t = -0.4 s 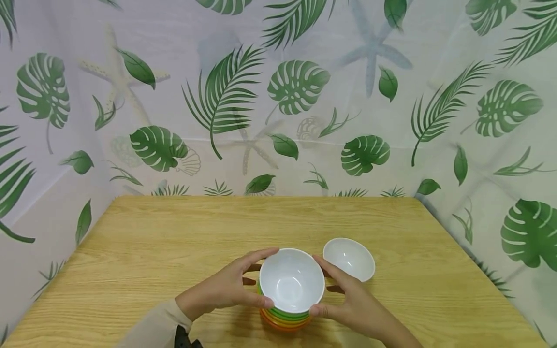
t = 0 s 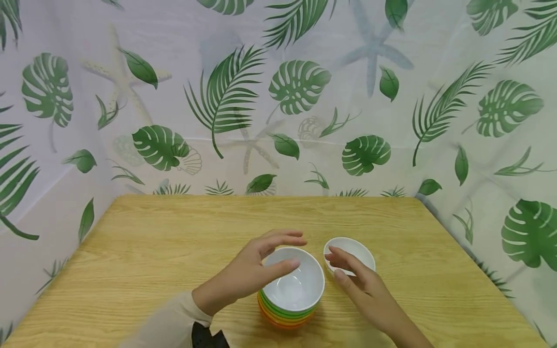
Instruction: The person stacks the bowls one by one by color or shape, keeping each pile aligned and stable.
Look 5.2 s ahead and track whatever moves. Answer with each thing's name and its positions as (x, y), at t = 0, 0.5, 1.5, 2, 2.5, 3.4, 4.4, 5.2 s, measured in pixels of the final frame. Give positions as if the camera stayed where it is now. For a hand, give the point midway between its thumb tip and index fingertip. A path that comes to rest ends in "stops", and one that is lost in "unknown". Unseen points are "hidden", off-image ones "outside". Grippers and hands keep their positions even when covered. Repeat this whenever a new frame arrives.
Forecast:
white bowl: (351, 256) (351, 256) (351, 262) (351, 261) (352, 258) (377, 240) (363, 248) (356, 242)
left hand: (310, 244) (355, 222) (353, 224) (353, 227) (351, 227) (343, 224) (347, 223) (336, 217)
right hand: (335, 253) (373, 245) (370, 252) (369, 253) (370, 252) (396, 238) (383, 244) (379, 246)

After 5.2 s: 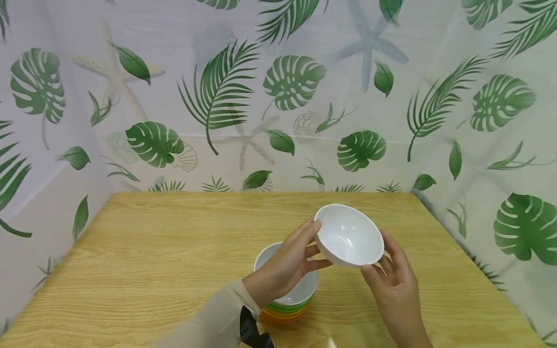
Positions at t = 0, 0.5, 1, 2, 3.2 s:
white bowl: (349, 237) (333, 246) (313, 255) (287, 268) (287, 271)
left hand: (329, 212) (318, 232) (299, 241) (281, 256) (279, 259)
right hand: (372, 241) (360, 247) (337, 252) (310, 264) (309, 265)

